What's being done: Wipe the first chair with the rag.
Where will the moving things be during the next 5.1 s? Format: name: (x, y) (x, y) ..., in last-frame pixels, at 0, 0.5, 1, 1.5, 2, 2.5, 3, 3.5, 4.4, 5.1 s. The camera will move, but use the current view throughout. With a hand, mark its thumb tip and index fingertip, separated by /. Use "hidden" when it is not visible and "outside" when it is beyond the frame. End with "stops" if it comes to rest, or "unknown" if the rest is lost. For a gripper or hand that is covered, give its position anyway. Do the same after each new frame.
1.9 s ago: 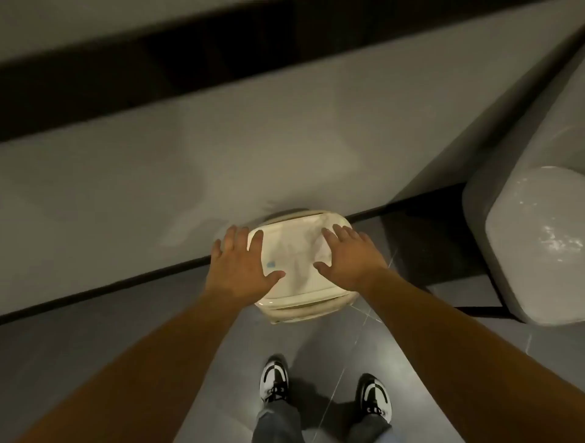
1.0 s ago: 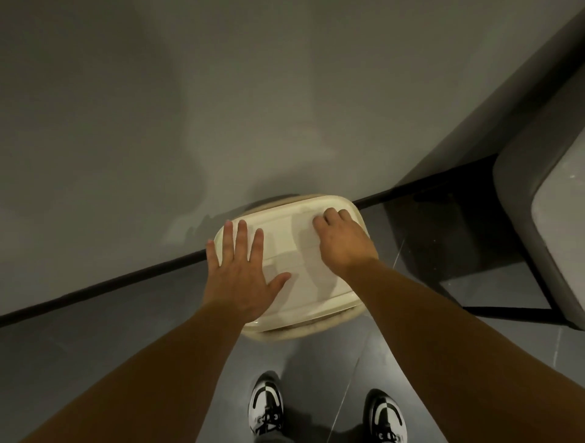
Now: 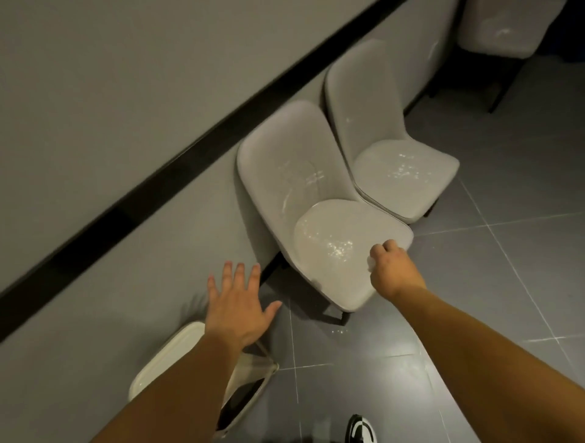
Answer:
small off-white rag: (372, 263) (377, 231) (343, 200) (330, 190) (322, 203) (302, 224) (323, 205) (319, 245) (308, 216) (314, 207)
left hand: (279, 297)/(255, 260) (295, 232)/(271, 210) (291, 203)/(283, 186) (315, 247)/(307, 236) (319, 249)/(304, 241) (317, 249)/(299, 246) (321, 248)/(301, 242) (302, 244)/(293, 231) (277, 205)/(247, 211) (279, 213)/(262, 204)
right hand: (381, 266)/(374, 255) (381, 236)/(378, 226) (344, 204)/(344, 198) (331, 195)/(332, 188) (309, 212)/(314, 206) (305, 231)/(297, 227) (313, 214)/(316, 205) (330, 253)/(322, 252) (303, 234)/(300, 225) (309, 219)/(311, 208)

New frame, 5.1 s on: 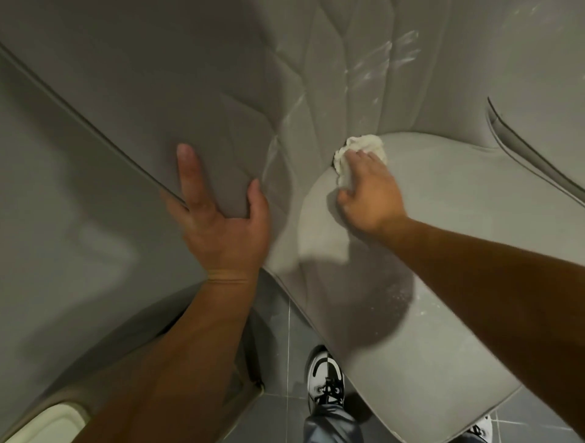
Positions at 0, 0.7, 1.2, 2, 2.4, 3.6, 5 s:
small off-white rag: (360, 153) (394, 190) (395, 186) (515, 207) (397, 280) (327, 308) (582, 212)
left hand: (251, 181)/(178, 153) (239, 176)/(173, 168) (265, 213)/(219, 174) (367, 243)/(360, 208) (370, 240)/(361, 206) (360, 232)/(361, 209) (381, 250)/(358, 215)
right hand: (344, 187)/(352, 155) (420, 199)/(406, 183) (390, 210)/(408, 172) (535, 213)/(509, 194) (418, 305)/(401, 279) (329, 336)/(310, 310) outside

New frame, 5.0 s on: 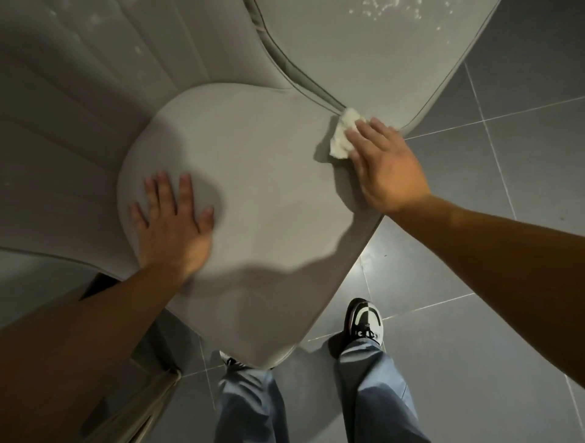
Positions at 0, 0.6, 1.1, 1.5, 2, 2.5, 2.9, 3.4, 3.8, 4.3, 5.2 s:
small off-white rag: (346, 134) (270, 252) (261, 193) (223, 236) outside hidden outside hidden hidden outside (51, 118)
left hand: (205, 207)/(180, 178) (222, 223)/(206, 181) (215, 216)/(207, 180) (122, 201)/(125, 176) unknown
right hand: (355, 149)/(353, 131) (284, 248)/(269, 231) (257, 221)/(248, 205) (242, 229)/(231, 228) outside unknown

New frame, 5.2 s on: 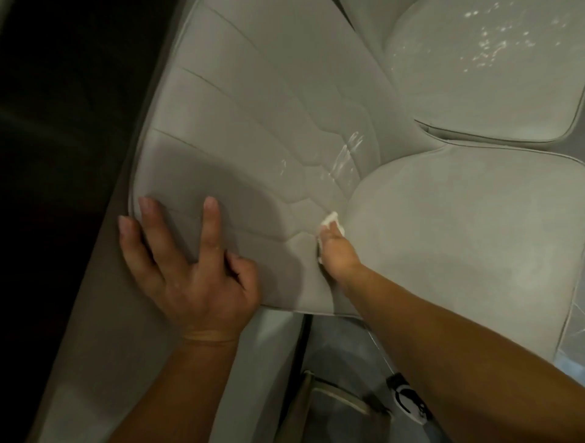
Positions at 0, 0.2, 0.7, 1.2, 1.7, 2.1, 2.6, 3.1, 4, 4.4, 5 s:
small off-white rag: (328, 230) (318, 213) (335, 224) (296, 121) (302, 96) (338, 127) (356, 124) (365, 160) (385, 72) (385, 72) (395, 169)
left hand: (219, 248)/(202, 200) (225, 241)/(203, 198) (233, 240)/(201, 202) (193, 186)/(178, 123) (274, 95)/(218, 12) (272, 115)/(235, 17) (270, 117)/(236, 22) (267, 117)/(232, 30) (236, 209)/(176, 153) (219, 221)/(165, 171) (236, 224)/(182, 172)
right hand: (320, 226)/(324, 218) (316, 208)/(313, 195) (334, 216)/(323, 224) (261, 166)/(284, 120) (247, 149)/(258, 102) (306, 138)/(331, 117) (341, 137)/(350, 125) (362, 160)/(361, 164) (276, 54)/(283, 10) (342, 180)/(337, 162) (399, 187)/(398, 175)

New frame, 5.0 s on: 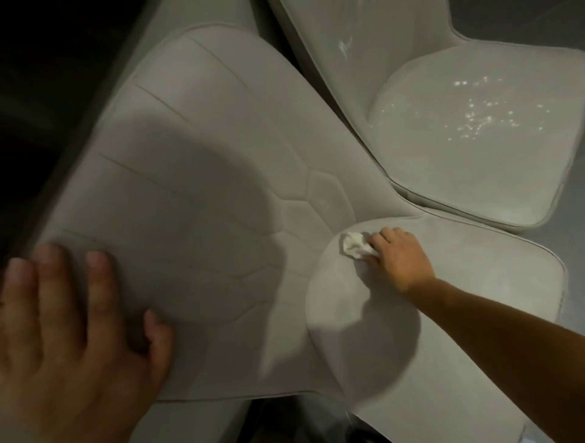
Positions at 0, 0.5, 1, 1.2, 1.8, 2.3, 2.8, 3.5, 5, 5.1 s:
small off-white rag: (358, 246) outside outside (14, 43) outside outside (405, 165) (412, 216) (367, 245) (373, 241)
left hand: (160, 310)/(97, 252) (141, 311)/(88, 257) (141, 309)/(90, 256) (143, 312)/(93, 256) (156, 316)/(107, 252) outside (296, 34)/(255, 34) (287, 25)/(238, 45) (349, 290)/(339, 253) (348, 289)/(332, 256)
right hand: (367, 253)/(368, 239) (265, 135)/(243, 95) (94, 175)/(97, 133) (153, 156)/(112, 120) (194, 142)/(159, 76) (212, 113)/(215, 29) (382, 197)/(391, 164) (406, 245)/(386, 225) (361, 268)/(341, 243) (366, 265)/(352, 236)

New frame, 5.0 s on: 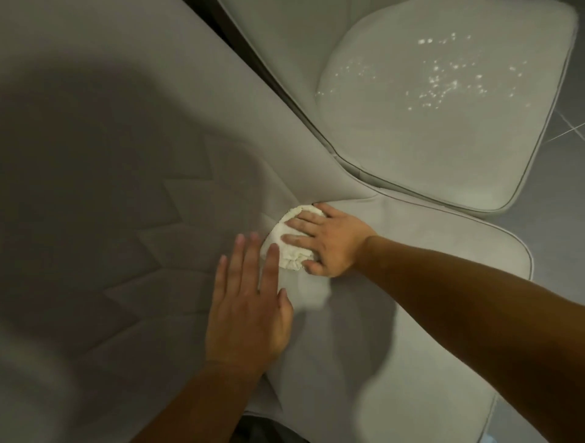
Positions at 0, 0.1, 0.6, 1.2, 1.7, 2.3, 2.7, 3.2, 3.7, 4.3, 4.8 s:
small off-white rag: (294, 237) (302, 233) (414, 233) (420, 235) (416, 236) (417, 237) (417, 235) outside outside outside outside
left hand: (278, 292)/(269, 246) (279, 291)/(262, 249) (317, 285)/(287, 254) (386, 235)/(374, 190) (374, 120)/(372, 85) (332, 139)/(326, 117) (321, 104)/(316, 103) outside outside outside outside
right hand: (303, 262)/(284, 233) (309, 258)/(297, 224) (406, 261)/(414, 221) (406, 275)/(416, 233) (414, 266)/(414, 232) (414, 272)/(414, 222) (408, 260)/(410, 219) outside/(402, 30) outside outside outside

